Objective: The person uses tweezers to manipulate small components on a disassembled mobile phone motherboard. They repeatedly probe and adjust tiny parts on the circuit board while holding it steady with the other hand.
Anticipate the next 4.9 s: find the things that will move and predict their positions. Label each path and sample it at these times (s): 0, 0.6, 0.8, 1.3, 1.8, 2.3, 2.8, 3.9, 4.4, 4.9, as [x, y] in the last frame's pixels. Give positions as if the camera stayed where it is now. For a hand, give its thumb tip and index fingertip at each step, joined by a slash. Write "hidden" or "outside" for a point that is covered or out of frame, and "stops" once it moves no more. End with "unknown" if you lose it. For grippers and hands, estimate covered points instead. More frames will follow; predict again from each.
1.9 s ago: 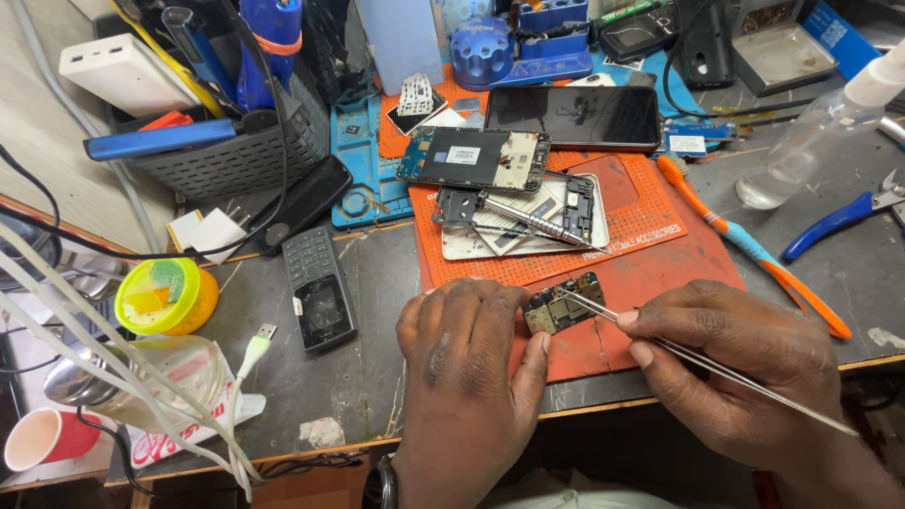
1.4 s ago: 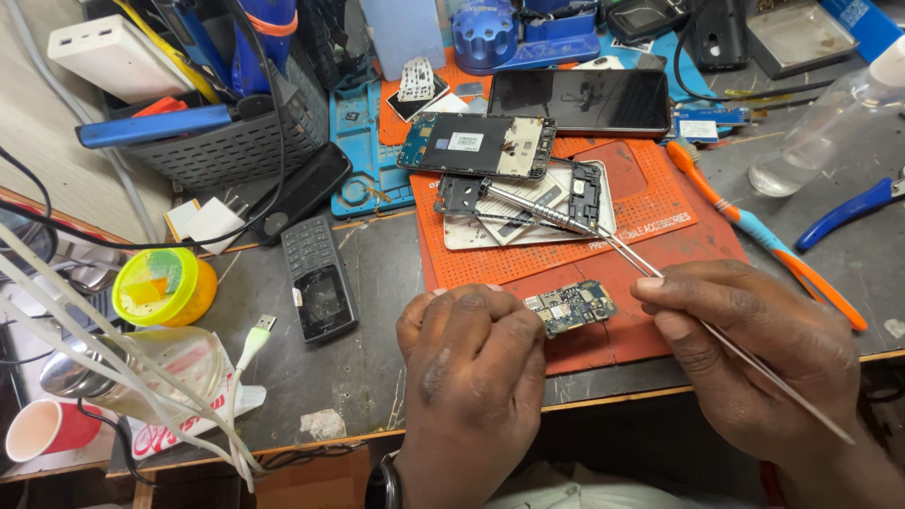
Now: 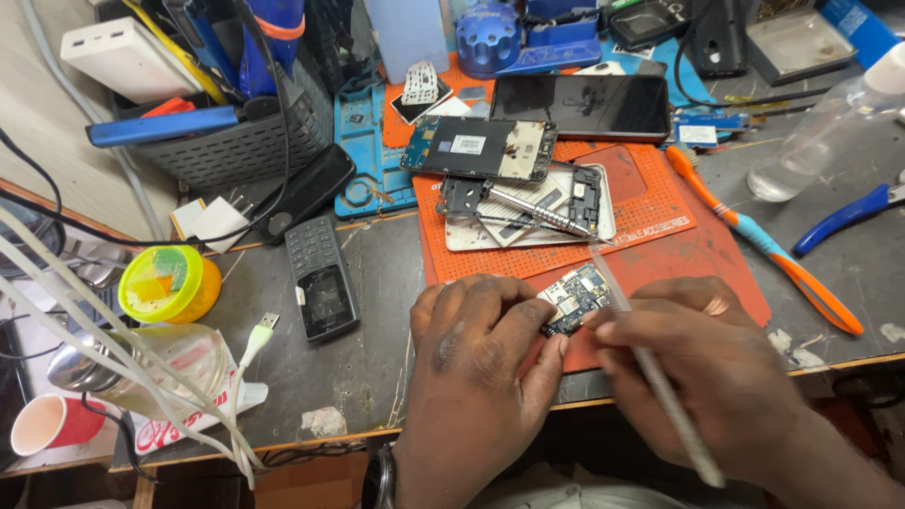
small phone motherboard: [574, 298] [577, 297] [577, 302] [571, 299] [546, 308] [585, 336] [569, 315] [580, 325] stops
curved metal tweezers: [653, 368] [630, 371] [623, 372] [782, 326] [759, 339] [734, 331] [766, 341] [747, 335] [760, 355] [753, 391]
left hand: [564, 345]/[549, 306] [563, 347]/[549, 306] [562, 349]/[550, 316] [545, 321]/[539, 315] [509, 304]/[506, 307] [602, 393]/[574, 357] [577, 367]/[554, 318] [588, 389]/[576, 362] [591, 388]/[578, 361] [586, 379]/[576, 357]
right hand: [610, 365]/[609, 331] [601, 369]/[586, 340] [601, 373]/[586, 344] [741, 314]/[715, 270] [702, 320]/[687, 270] [681, 316]/[666, 265] [712, 316]/[700, 292] [712, 338]/[700, 308] [742, 355]/[733, 329] [720, 393]/[705, 352]

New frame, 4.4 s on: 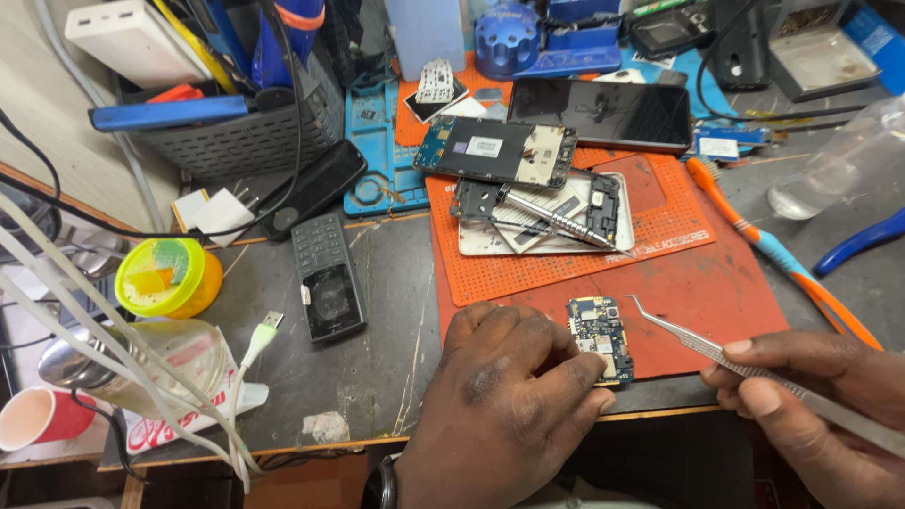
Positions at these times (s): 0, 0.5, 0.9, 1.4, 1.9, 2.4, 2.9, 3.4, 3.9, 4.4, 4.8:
curved metal tweezers: [775, 379] [768, 416] [766, 412] [767, 386] [760, 394] [758, 398] [760, 375] [763, 350] [765, 292] [762, 244] [721, 231]
right hand: [756, 378]/[747, 351] [733, 415]/[719, 373] [745, 410]/[729, 383] [748, 380]/[744, 360] [735, 375]/[724, 357] [723, 403]/[714, 368] [742, 385]/[726, 359] [740, 362]/[727, 335] [741, 312]/[733, 296] [706, 280]/[706, 264] [680, 289]/[676, 269]

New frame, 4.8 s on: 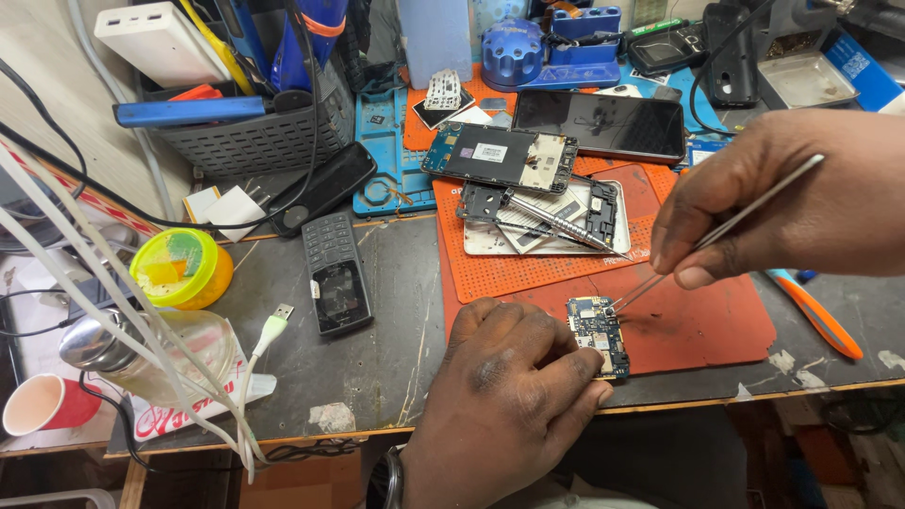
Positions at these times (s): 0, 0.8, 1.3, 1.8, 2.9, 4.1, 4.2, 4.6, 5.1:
small phone motherboard: [597, 338] [596, 339] [597, 341] [594, 345] [589, 338] [590, 386] stops
curved metal tweezers: [718, 230] [688, 217] [675, 215] [666, 217] [638, 214] [666, 263] [661, 257] [661, 254] [656, 268]
left hand: [606, 394]/[592, 373] [610, 398]/[588, 379] [609, 400]/[591, 378] [604, 403]/[588, 312] [595, 386]/[581, 278] [581, 443]/[596, 287] [582, 445]/[597, 286] [582, 443]/[596, 289] [585, 446]/[591, 304]
right hand: [679, 286]/[675, 267] [653, 276]/[647, 241] [650, 269]/[647, 233] [651, 269]/[642, 240] [612, 270]/[617, 247] [636, 330]/[632, 305] [651, 323]/[650, 299] [657, 316]/[648, 300] [646, 327]/[664, 332]

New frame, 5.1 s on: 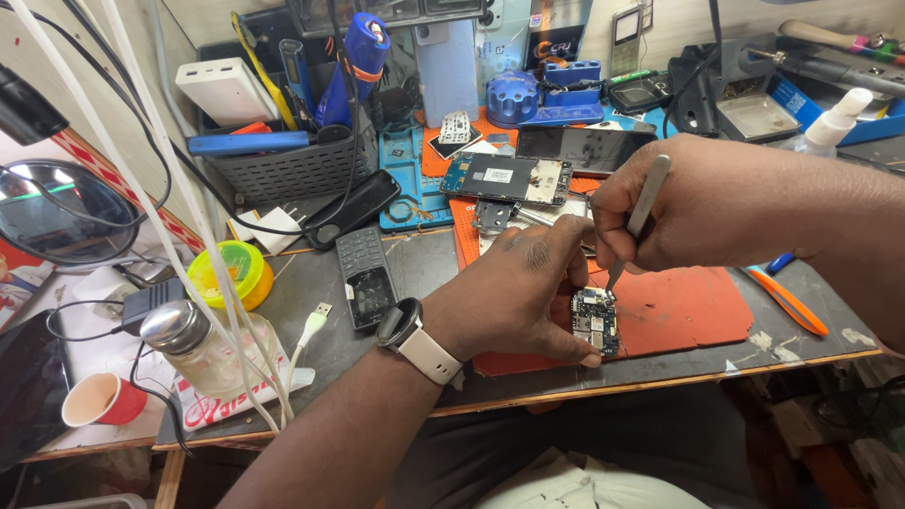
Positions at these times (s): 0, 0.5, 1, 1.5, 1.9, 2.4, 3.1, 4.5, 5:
curved metal tweezers: [638, 221] [638, 230] [747, 254] [740, 268] [737, 267] [757, 273] [751, 320] [750, 328] [745, 330]
left hand: [594, 371]/[591, 256] [590, 370]/[580, 258] [593, 365]/[599, 257] [581, 362]/[592, 309] [580, 362]/[596, 311] [588, 368]/[586, 307] [595, 375]/[577, 309] stops
right hand: [634, 269]/[648, 267] [654, 273]/[653, 283] [716, 277]/[719, 264] [737, 267]/[732, 263] [718, 266]/[725, 258] [740, 269]/[746, 269] [706, 323]/[715, 308] [708, 331]/[694, 311] [685, 343]/[680, 318]

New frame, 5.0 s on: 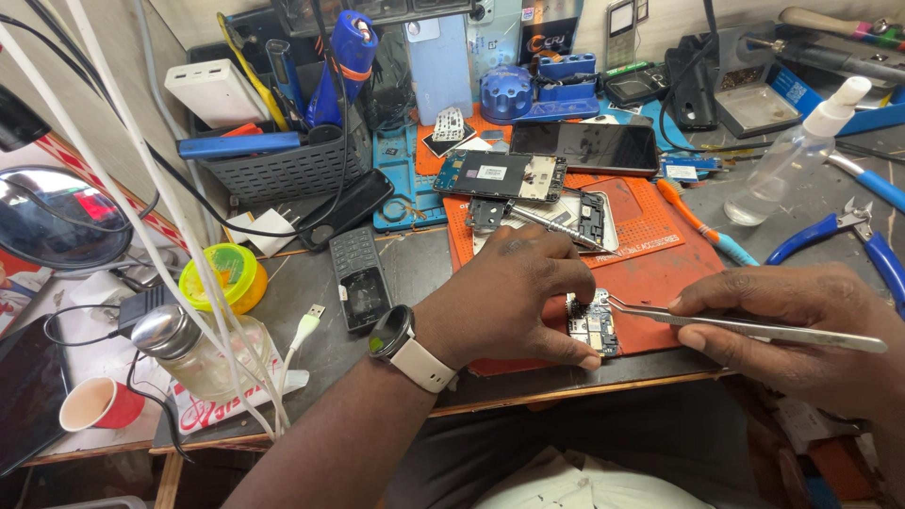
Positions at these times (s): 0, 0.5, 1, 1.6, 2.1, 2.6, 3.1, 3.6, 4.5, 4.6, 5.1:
curved metal tweezers: [747, 327] [748, 318] [735, 265] [742, 294] [746, 304] [752, 308] [751, 311] [749, 327] [750, 330] [750, 333] [757, 339]
right hand: [686, 340]/[681, 315] [691, 328]/[690, 310] [669, 294]/[677, 282] [670, 310]/[683, 301] [690, 321]/[690, 309] [689, 316]/[676, 296] [676, 327]/[687, 314] [674, 334]/[679, 320] [681, 339]/[678, 321] [683, 338]/[675, 319] [708, 352]/[675, 321]

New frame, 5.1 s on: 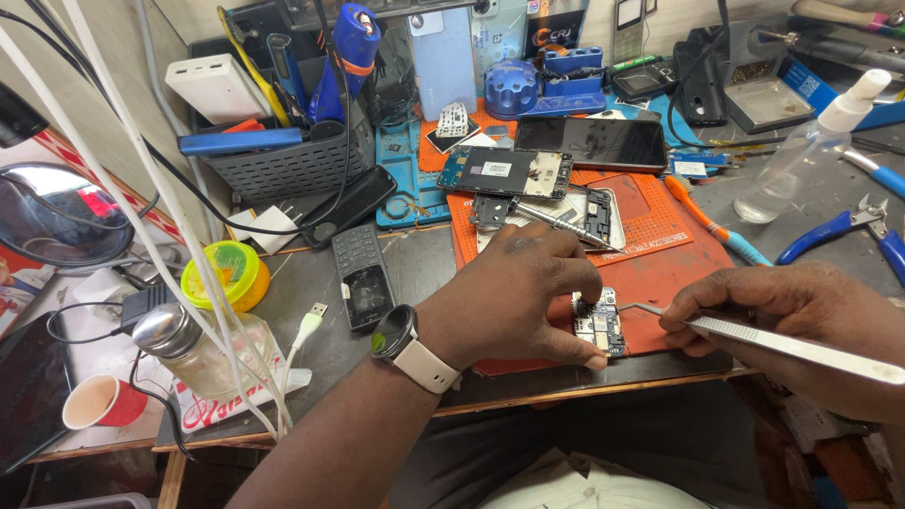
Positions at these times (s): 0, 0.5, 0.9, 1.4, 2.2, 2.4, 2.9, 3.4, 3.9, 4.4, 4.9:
curved metal tweezers: [761, 336] [625, 415] hidden hidden hidden [782, 461] [779, 365] [738, 333] [760, 312] [758, 331] [757, 331]
right hand: [711, 350]/[678, 318] [667, 359]/[666, 329] [556, 444]/[551, 407] [525, 420]/[522, 391] [629, 432]/[609, 390] [743, 470]/[751, 443] [739, 362]/[746, 336] [740, 343]/[737, 318] [738, 311]/[724, 295] [733, 332]/[712, 310] [729, 340]/[713, 316]

